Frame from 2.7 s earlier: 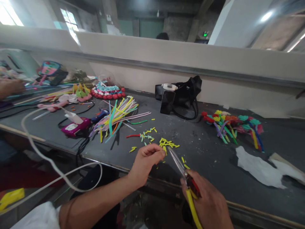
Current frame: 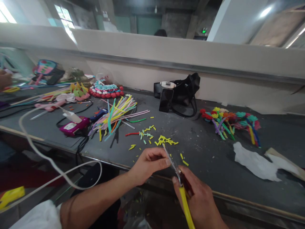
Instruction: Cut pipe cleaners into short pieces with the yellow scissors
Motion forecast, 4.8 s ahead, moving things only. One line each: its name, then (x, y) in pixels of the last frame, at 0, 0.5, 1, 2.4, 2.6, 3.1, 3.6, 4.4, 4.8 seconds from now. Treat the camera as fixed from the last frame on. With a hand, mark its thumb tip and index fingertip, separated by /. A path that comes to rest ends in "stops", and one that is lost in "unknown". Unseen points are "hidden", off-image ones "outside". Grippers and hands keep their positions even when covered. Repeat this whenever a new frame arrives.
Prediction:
yellow-handled scissors: (181, 183) (197, 170) (190, 168) (184, 188) (184, 188) (183, 188) (185, 187) (189, 184) (189, 172)
short yellow pipe cleaner piece: (171, 158) (173, 162) (174, 168) (164, 150) (164, 150) (164, 151) (164, 150) (145, 145) (168, 172)
left hand: (171, 162)/(171, 164) (175, 164)/(172, 166) (176, 169)/(173, 170) (166, 155)/(163, 154) (166, 156)/(163, 154) (166, 156)/(163, 155) (164, 155)/(162, 154) (146, 150)/(144, 149) (165, 177)/(165, 174)
right hand: (176, 179)/(173, 172) (184, 164)/(186, 153) (179, 164)/(180, 152) (178, 185)/(178, 177) (179, 185)/(178, 177) (178, 185)/(177, 179) (178, 184)/(178, 181) (180, 181)/(181, 176) (176, 168)/(178, 153)

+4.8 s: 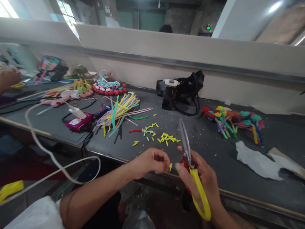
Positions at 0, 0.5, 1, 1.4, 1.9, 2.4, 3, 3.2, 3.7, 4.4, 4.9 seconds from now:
yellow-handled scissors: (192, 167) (188, 168) (190, 165) (193, 170) (182, 177) (182, 176) (181, 176) (181, 176) (180, 177) (182, 177) (187, 174)
short yellow pipe cleaner piece: (171, 167) (173, 170) (176, 166) (168, 150) (166, 143) (167, 142) (167, 142) (167, 143) (167, 143) (165, 141) (153, 139)
left hand: (168, 172)/(168, 169) (172, 174)/(171, 171) (176, 169)/(173, 169) (167, 153)/(166, 153) (166, 147)/(165, 147) (169, 147)/(167, 148) (169, 147)/(167, 148) (169, 148)/(168, 148) (168, 147)/(167, 148) (166, 145)/(165, 147) (152, 141)/(150, 142)
right hand: (179, 164)/(181, 150) (176, 163)/(179, 151) (180, 161)/(183, 151) (182, 164)/(186, 154) (177, 173)/(182, 163) (177, 172)/(181, 165) (176, 173)/(180, 164) (176, 173)/(179, 165) (175, 175)/(177, 166) (176, 173)/(177, 170) (183, 173)/(183, 164)

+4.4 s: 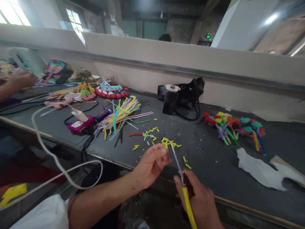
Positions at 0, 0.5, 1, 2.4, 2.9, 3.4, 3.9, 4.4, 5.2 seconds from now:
yellow-handled scissors: (183, 184) (188, 181) (192, 170) (184, 179) (184, 180) (184, 180) (184, 181) (182, 181) (190, 178)
short yellow pipe cleaner piece: (166, 146) (154, 143) (173, 167) (168, 146) (170, 146) (170, 146) (169, 147) (168, 146) (138, 144)
left hand: (167, 150)/(166, 152) (153, 145)/(151, 147) (171, 168)/(170, 171) (167, 149)/(166, 149) (170, 151)/(168, 151) (170, 151)/(168, 152) (171, 151)/(168, 152) (169, 150)/(167, 151) (136, 145)/(137, 145)
right hand: (177, 180)/(178, 177) (184, 180)/(184, 170) (178, 165)/(183, 153) (181, 177)/(182, 168) (183, 177)/(182, 170) (182, 178)/(182, 172) (183, 180)/(181, 174) (180, 179)/(178, 173) (186, 176)/(185, 171)

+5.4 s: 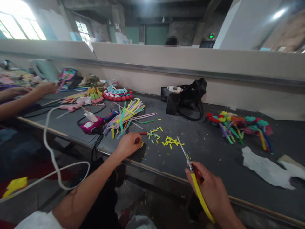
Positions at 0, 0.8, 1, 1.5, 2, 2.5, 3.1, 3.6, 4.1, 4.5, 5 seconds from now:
yellow-handled scissors: (193, 172) (208, 153) (205, 149) (190, 144) (192, 150) (194, 154) (190, 163) (188, 171) (190, 173) (190, 174) (193, 175)
short yellow pipe cleaner piece: (188, 156) (190, 157) (185, 154) (172, 144) (179, 146) (182, 152) (172, 136) (172, 137) (174, 138) (174, 139) (174, 143)
left hand: (139, 144)/(141, 143) (188, 158)/(188, 158) (187, 157)/(186, 159) (174, 142)/(172, 141) (182, 148)/(180, 147) (181, 153)/(182, 155) (174, 140)/(172, 141) (174, 140)/(172, 140) (175, 142)/(173, 141) (175, 143)/(174, 142) (176, 147)/(174, 147)
right hand: (188, 171)/(188, 167) (199, 152)/(199, 151) (196, 148)/(195, 145) (180, 143)/(183, 135) (185, 149)/(186, 139) (187, 151)/(187, 141) (183, 159)/(185, 152) (184, 169)/(184, 164) (187, 169)/(186, 166) stops

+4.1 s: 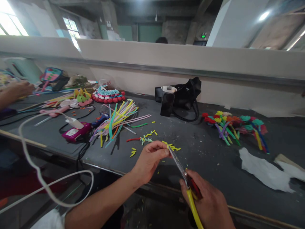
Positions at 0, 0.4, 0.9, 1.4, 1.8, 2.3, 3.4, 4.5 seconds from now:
yellow-handled scissors: (188, 186) (188, 186) (191, 188) (196, 180) (200, 178) (198, 178) (187, 181) (201, 177)
short yellow pipe cleaner piece: (168, 147) (169, 148) (169, 153) (176, 165) (181, 175) (175, 161) (166, 148) (180, 174)
left hand: (170, 152)/(168, 150) (171, 152)/(169, 152) (171, 158)/(169, 157) (179, 181)/(178, 184) (179, 178)/(179, 181) (176, 166)/(174, 165) (168, 153)/(166, 157) (179, 176)/(179, 178)
right hand: (184, 181)/(183, 176) (186, 184)/(184, 177) (185, 183)/(185, 178) (183, 175)/(186, 164) (188, 172)/(188, 162) (185, 171)/(187, 163) (185, 181)/(183, 174) (186, 171)/(186, 160)

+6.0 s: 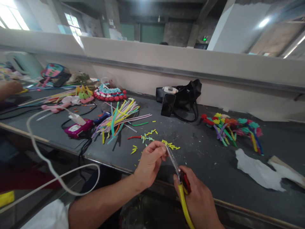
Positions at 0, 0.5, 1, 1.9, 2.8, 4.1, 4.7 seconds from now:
yellow-handled scissors: (181, 181) (180, 181) (181, 181) (190, 173) (194, 173) (182, 176) (182, 178)
short yellow pipe cleaner piece: (166, 145) (166, 145) (166, 145) (172, 166) (176, 173) (165, 146) (166, 146)
left hand: (167, 149)/(165, 150) (167, 148)/(165, 149) (167, 149)/(165, 150) (168, 171)/(169, 173) (176, 176)/(174, 176) (167, 149)/(164, 150) (167, 149)/(165, 150)
right hand: (177, 177)/(177, 170) (177, 177)/(177, 172) (178, 179)/(176, 174) (176, 169)/(179, 160) (181, 168)/(182, 158) (180, 176)/(179, 168) (181, 176)/(179, 171)

